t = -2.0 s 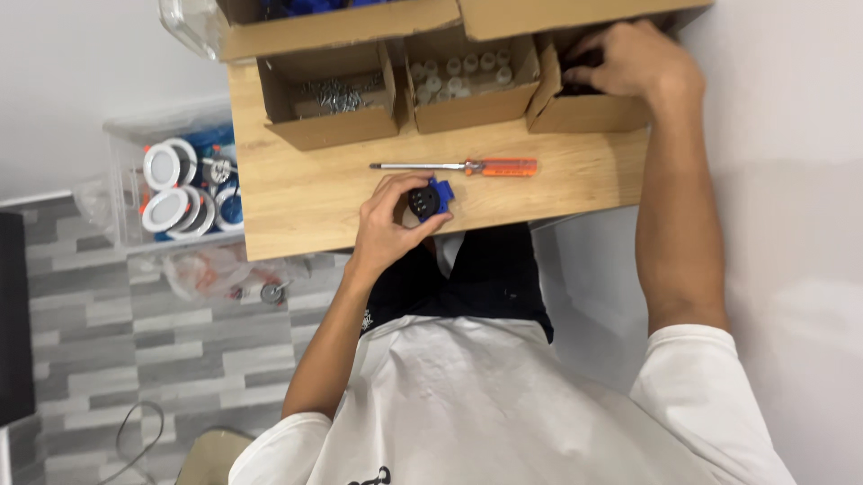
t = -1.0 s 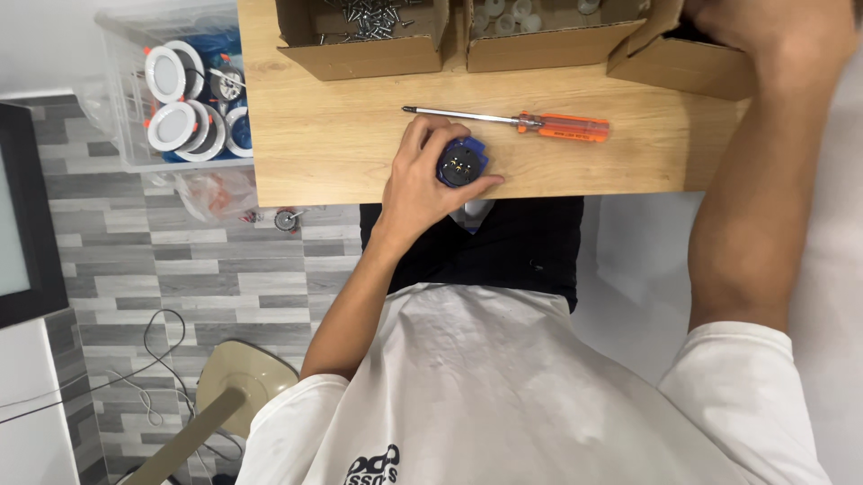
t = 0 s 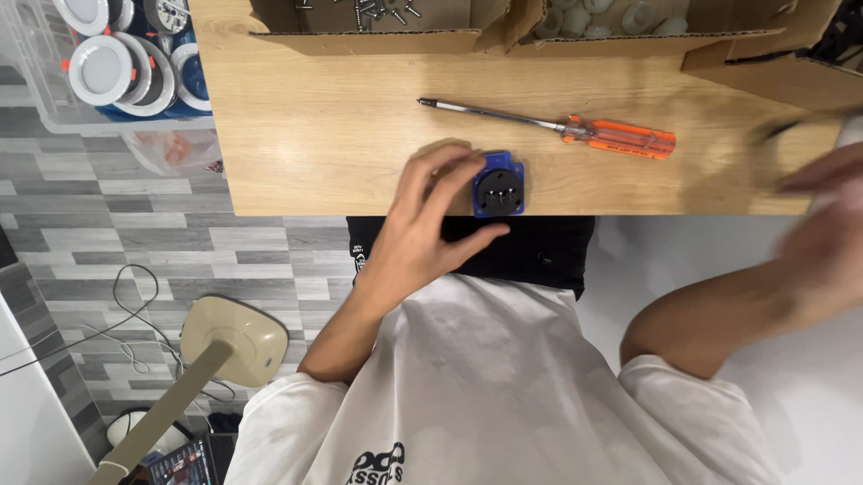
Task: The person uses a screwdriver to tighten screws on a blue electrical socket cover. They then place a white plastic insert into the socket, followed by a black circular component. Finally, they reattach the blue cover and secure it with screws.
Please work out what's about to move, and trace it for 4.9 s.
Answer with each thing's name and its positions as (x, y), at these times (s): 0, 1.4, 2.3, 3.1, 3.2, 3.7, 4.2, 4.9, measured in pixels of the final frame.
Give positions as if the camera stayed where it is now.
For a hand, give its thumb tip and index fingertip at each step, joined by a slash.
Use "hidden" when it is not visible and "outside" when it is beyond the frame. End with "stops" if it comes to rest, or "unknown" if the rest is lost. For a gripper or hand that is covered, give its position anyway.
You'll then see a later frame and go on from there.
left hand: (507, 222)/(488, 159) (488, 203)/(491, 199) (486, 201)/(487, 197) (482, 196)/(488, 202) (480, 194)/(485, 202) (486, 207)/(483, 207) (505, 214)/(479, 186) (505, 215)/(477, 189)

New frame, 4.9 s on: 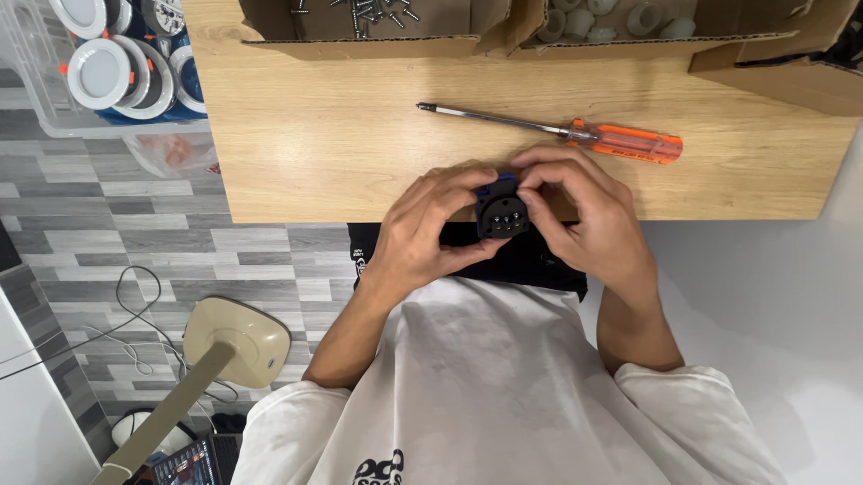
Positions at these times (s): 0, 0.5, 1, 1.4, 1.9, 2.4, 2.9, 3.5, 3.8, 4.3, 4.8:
blue socket with lid and black core: (500, 209) (500, 212) (514, 213) (513, 218) (480, 176) (470, 176) (454, 191) (467, 233) (501, 218) (502, 217) (495, 209)
black rubber gasket: (500, 205) (500, 208) (514, 213) (513, 216) (480, 174) (472, 177) (458, 191) hidden hidden hidden hidden
white plastic socket housing: hidden hidden hidden hidden hidden outside outside (497, 207) (498, 210) (495, 215) (489, 208)
left hand: (511, 226)/(482, 201) (513, 231)/(485, 202) (529, 262)/(507, 194) (496, 212)/(501, 200) (490, 199)/(467, 117) (497, 195)/(485, 141) (463, 222)/(429, 150) (488, 275)/(454, 202) (520, 255)/(506, 200) (519, 254)/(514, 194) (514, 239)/(510, 196)
right hand: (523, 187)/(523, 186) (517, 193)/(519, 182) (534, 204)/(542, 195) (538, 208)/(537, 203) (518, 171)/(494, 164) unknown

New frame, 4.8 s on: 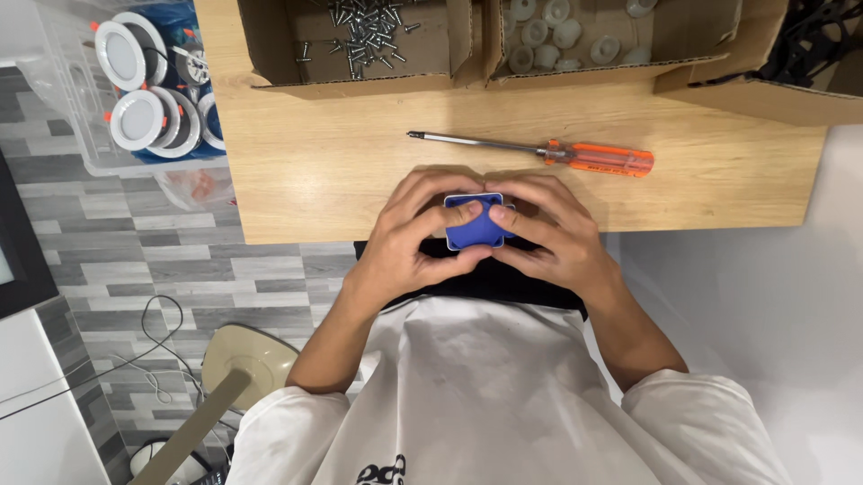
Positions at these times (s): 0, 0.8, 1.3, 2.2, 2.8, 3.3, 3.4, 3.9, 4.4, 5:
blue socket with lid and black core: (475, 221) (477, 229) (481, 235) (479, 236) (475, 236) (469, 237) (469, 240) (463, 247) (456, 257) (511, 291)
white plastic socket housing: (473, 222) (475, 227) (474, 231) (473, 232) (469, 232) (470, 233) (470, 235) (466, 238) (465, 239) (505, 249)
small white plastic insert: hidden hidden hidden (555, 3) (553, 223) (516, 231) (516, 232) (509, 231) (502, 231) hidden
left hand: (493, 247)/(486, 208) (498, 255)/(491, 213) (498, 260)/(504, 236) (496, 264)/(503, 234) (493, 255)/(493, 207) (491, 258)/(476, 205) (491, 261)/(472, 208) (485, 266)/(456, 216) (478, 274)/(447, 232) (490, 318)/(518, 326)
right hand: (477, 238)/(484, 209) (491, 245)/(491, 218) (555, 45)/(567, 56) (555, 19)/(553, 11) (549, 236)/(553, 218) (520, 239)/(519, 226) (521, 238)/(518, 227) (506, 237)/(509, 222) (502, 236)/(506, 218) (547, 206)/(531, 252)

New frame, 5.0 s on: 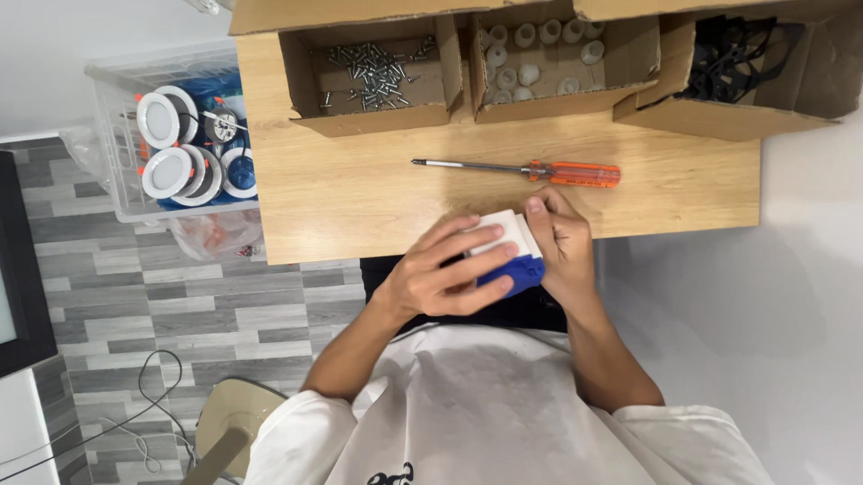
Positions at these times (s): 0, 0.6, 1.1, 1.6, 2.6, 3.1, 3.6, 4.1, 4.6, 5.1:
blue socket with lid and black core: (510, 273) (477, 230) (479, 224) stops
white plastic socket housing: (502, 238) (475, 225) stops
orange-handled screwdriver: (526, 170) (530, 168) (571, 79) (469, 55) (541, 114) (594, 181) (663, 227) (648, 236) (627, 236) (590, 244)
left hand: (493, 284)/(517, 290) (487, 244)/(484, 215) (493, 242)/(477, 205) (484, 235)/(475, 197) (464, 249)/(440, 200) (361, 180)/(363, 158) (387, 77)/(406, 55) (363, 78)/(383, 77) (374, 153)/(386, 153) (424, 251)/(422, 248)
right hand: (534, 203)/(526, 249) (557, 181)/(555, 154) (627, 116)/(686, 74) (492, 69)/(520, 48) (592, 122)/(648, 122) (655, 202)/(716, 202) (746, 258)/(779, 246) (724, 257)/(719, 244) (694, 249)/(693, 241) (661, 256)/(671, 239)

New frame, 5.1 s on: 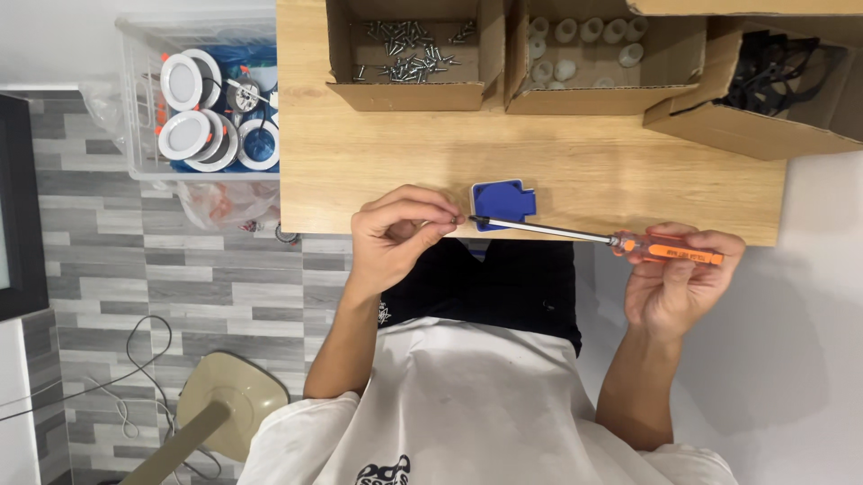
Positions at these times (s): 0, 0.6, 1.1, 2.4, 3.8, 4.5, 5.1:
orange-handled screwdriver: (614, 241) (603, 244) (693, 231) (605, 127) (590, 175) stops
small silver screw: (462, 218) (452, 227) (472, 236) (541, 179) (545, 186) (552, 186) (556, 186)
left hand: (452, 225)/(450, 221) (454, 233)/(450, 231) (502, 254)/(486, 226) (521, 235)/(512, 192) stops
right hand: (686, 259)/(696, 244) (666, 268)/(699, 250) (830, 259)/(797, 189) (573, 141)/(668, 24) (613, 186)/(616, 131) (566, 195)/(580, 115) (543, 186)/(583, 114)

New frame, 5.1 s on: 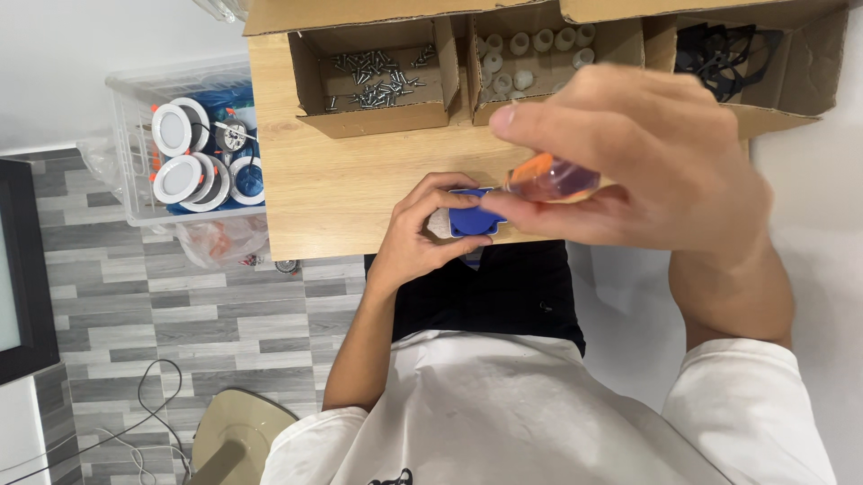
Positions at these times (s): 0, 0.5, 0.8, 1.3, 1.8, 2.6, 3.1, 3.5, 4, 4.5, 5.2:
orange-handled screwdriver: (529, 181) (525, 185) (525, 188) (521, 192) (525, 189) (531, 199) (517, 181) (519, 175) (556, 117) (451, 41) (485, 48)
right hand: (485, 194)/(505, 127) (564, 191)/(496, 142) (546, 208)/(520, 149) (467, 230)/(503, 144) (531, 209)/(502, 167) (569, 198)/(492, 178) (494, 206)/(500, 140) (477, 196)/(535, 150) (608, 130)/(614, 107) (480, 48)/(519, 4) (527, 57)/(591, 17)

